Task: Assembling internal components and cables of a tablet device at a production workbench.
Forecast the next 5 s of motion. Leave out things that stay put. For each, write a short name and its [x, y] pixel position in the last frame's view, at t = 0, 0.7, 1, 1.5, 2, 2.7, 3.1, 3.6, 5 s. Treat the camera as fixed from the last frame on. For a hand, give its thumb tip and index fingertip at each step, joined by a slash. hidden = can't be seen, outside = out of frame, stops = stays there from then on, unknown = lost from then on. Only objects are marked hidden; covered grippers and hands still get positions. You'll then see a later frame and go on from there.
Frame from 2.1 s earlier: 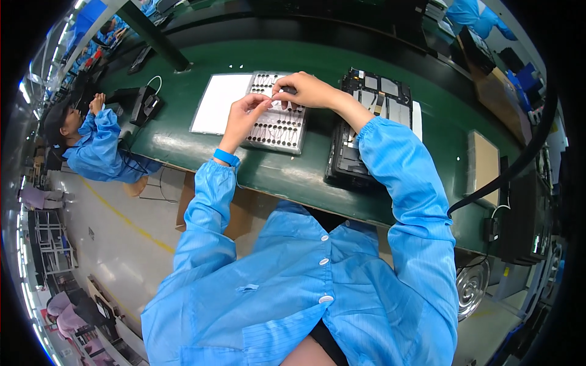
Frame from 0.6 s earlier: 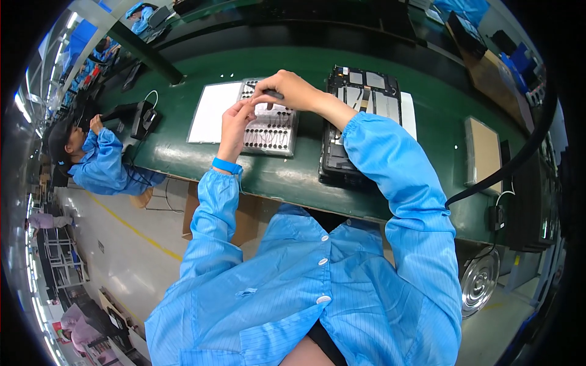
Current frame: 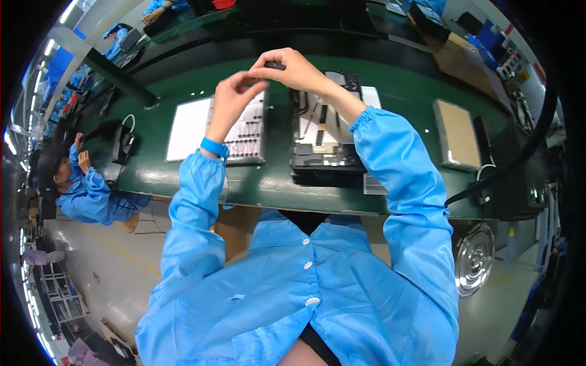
black tweezers: [275, 66] [374, 69] [365, 69] [355, 78] [349, 78] [382, 101] [381, 102] [360, 50] [412, 163]
open black tablet chassis: [327, 119] [327, 119] [327, 119] [327, 119] [327, 119] [333, 123] [322, 100] [266, 67] [266, 67]
small round wired component: [251, 74] [349, 70] [340, 76] [343, 83] [337, 86] hidden hidden hidden hidden
left hand: [264, 84]/[260, 78] [347, 72]/[345, 65] [336, 79]/[333, 77] [343, 89]/[339, 88] [339, 91]/[337, 86] [317, 99]/[309, 73] [300, 154]/[285, 117] [325, 219]/[334, 209] [369, 195]/[378, 187]
right hand: [254, 74]/[255, 74] [355, 69]/[358, 65] [345, 77]/[359, 67] [344, 83]/[347, 74] [336, 88]/[343, 73] [367, 100]/[375, 94] [358, 102]/[374, 91] [349, 49]/[351, 49] [409, 159]/[406, 160]

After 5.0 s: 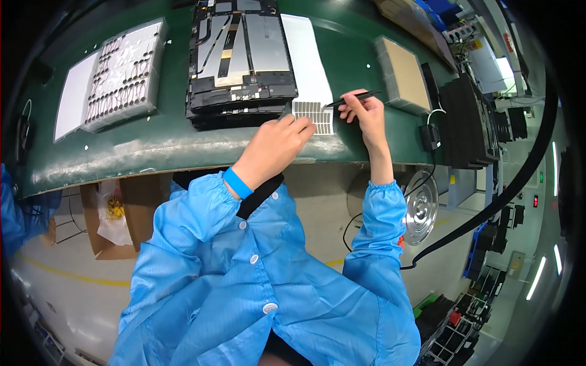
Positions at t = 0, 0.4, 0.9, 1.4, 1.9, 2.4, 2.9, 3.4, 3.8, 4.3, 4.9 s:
black tweezers: [352, 99] [349, 36] outside outside [346, 31] [341, 95] [351, 41] outside outside outside [176, 5]
small gray tape strip: [323, 107] [318, 40] [233, 6] [226, 13] hidden hidden hidden hidden hidden hidden hidden
small gray tape strip: hidden hidden hidden hidden hidden [315, 109] [287, 57] [254, 7] [249, 9] hidden hidden
left hand: [299, 138]/[310, 128] [250, 95]/[271, 75] [209, 22]/[210, 5] [208, 22]/[216, 15] [178, 4]/outside [302, 155]/[322, 140] [297, 150]/[328, 145] [238, 5]/outside [235, 6]/[248, 4] [228, 9]/[255, 8] [103, 52]/[107, 39]
right hand: [348, 94]/[343, 96] [344, 28]/[336, 29] outside outside/[242, 1] [337, 24]/[329, 29] [339, 88]/[336, 92] [343, 33]/[334, 40] outside outside outside [168, 16]/[165, 12]

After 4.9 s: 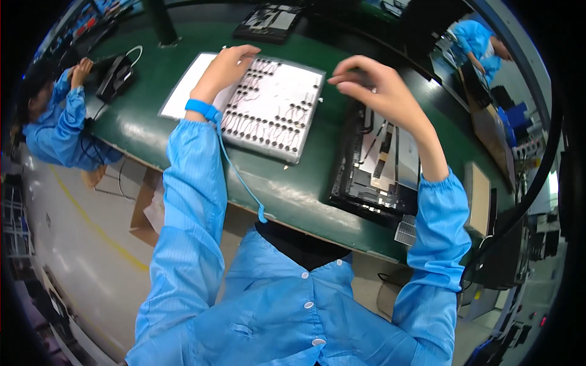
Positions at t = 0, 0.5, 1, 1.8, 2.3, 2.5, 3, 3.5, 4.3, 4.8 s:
black tweezers: [355, 75] [271, 79] [306, 59] [308, 54] [309, 59] [313, 54] [357, 56] [441, 111] [410, 113] [409, 110]
small round wired component: hidden hidden [284, 71] [280, 68] [282, 70] [284, 66] [324, 64] [425, 100] [401, 106] [399, 105]
left hand: [248, 60]/[255, 49] [254, 57]/[263, 49] [275, 68]/[281, 69] [276, 74]/[274, 71] [278, 76]/[276, 74] [272, 82]/[272, 80] [323, 72]/[316, 65] [421, 105]/[426, 96] [399, 112]/[395, 108] [401, 114]/[400, 110]
right hand: [346, 81]/[342, 73] [271, 93]/[264, 85] [289, 67]/[294, 54] [289, 59]/[296, 53] [287, 62]/[296, 56] [290, 58]/[299, 52] [332, 59]/[344, 52] [433, 102]/[431, 97] [400, 105]/[407, 102] [397, 104]/[405, 99]

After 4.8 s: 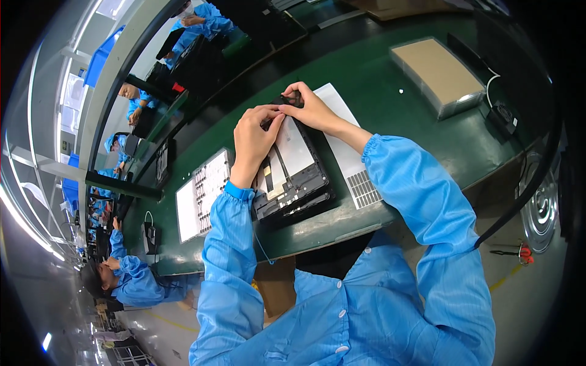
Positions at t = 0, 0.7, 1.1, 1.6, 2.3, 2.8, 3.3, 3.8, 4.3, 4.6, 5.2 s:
black tweezers: [297, 97] [300, 97] [298, 105] [304, 80] [310, 54] [415, 130] [394, 147] [394, 115] [275, 101] [273, 101] [276, 91]
open black tablet chassis: [287, 159] [287, 159] [279, 152] [258, 97] [197, 138] stops
small gray tape strip: hidden hidden hidden hidden hidden hidden [372, 172] [371, 137] [267, 126] [266, 125] hidden
left hand: [281, 116]/[278, 114] [271, 118]/[266, 109] [248, 152]/[233, 136] [274, 147]/[259, 140] [276, 147]/[252, 138] [359, 190]/[351, 168] [371, 192]/[357, 158] [335, 171]/[325, 138] [262, 149]/[252, 136] [262, 149]/[256, 138] [261, 150]/[264, 137]
right hand: [282, 108]/[286, 94] [286, 107]/[292, 95] [286, 123]/[288, 107] [300, 63]/[309, 50] [301, 59]/[304, 60] [409, 124]/[403, 128] [384, 149]/[381, 150] [383, 106]/[379, 117] [262, 102]/[273, 110] [262, 106]/[272, 113] [263, 97]/[271, 102]

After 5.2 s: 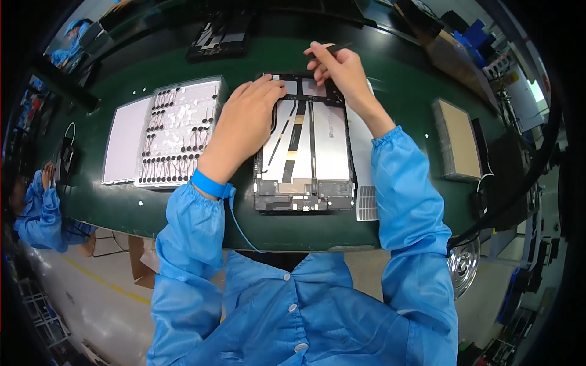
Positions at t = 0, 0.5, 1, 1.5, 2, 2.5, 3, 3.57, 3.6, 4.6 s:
black tweezers: [328, 51] [405, 164] [394, 169] [395, 108] [341, 67] [336, 66] [358, 65] [217, 75] [218, 73] [213, 59]
small round wired component: hidden hidden hidden hidden hidden hidden hidden [175, 103] [175, 103] [182, 90]
small gray tape strip: hidden [368, 185] [368, 185] [365, 113] [319, 81] [318, 87] hidden hidden hidden hidden
left hand: [270, 101]/[283, 89] [340, 160]/[353, 154] [345, 170]/[350, 165] [336, 144]/[348, 141] [305, 101]/[309, 88] [308, 102]/[315, 90] [313, 101]/[321, 84] [171, 106]/[173, 95] [173, 106]/[175, 94] [180, 107]/[185, 92]
right hand: [314, 47]/[309, 56] [406, 154]/[397, 159] [388, 166]/[383, 168] [389, 98]/[378, 105] [335, 59]/[330, 71] [328, 60]/[325, 70] [353, 57]/[345, 61] [226, 84]/[207, 83] [227, 83]/[210, 82] [238, 78]/[217, 73]

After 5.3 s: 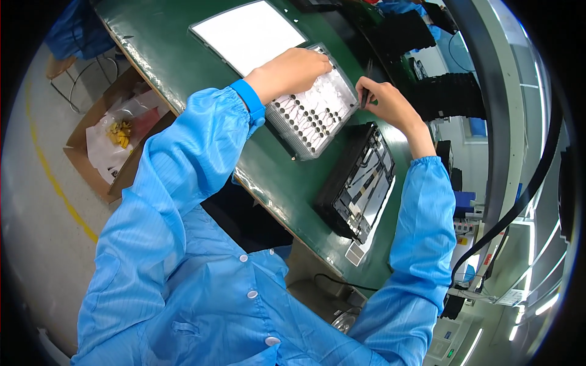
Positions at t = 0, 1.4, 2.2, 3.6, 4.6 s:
black tweezers: [366, 86] [361, 94] [357, 92] [396, 173] [392, 162]
small round wired component: [330, 68] [339, 93] [338, 87] [388, 169] [382, 164]
left hand: [316, 70]/[328, 67] [332, 98]/[338, 89] [320, 95]/[320, 90] [392, 167]/[394, 163] [381, 166]/[382, 160]
right hand: [365, 106]/[364, 95] [344, 87]/[352, 89] [343, 85]/[352, 87] [385, 169]/[396, 167] [381, 161]/[391, 153]

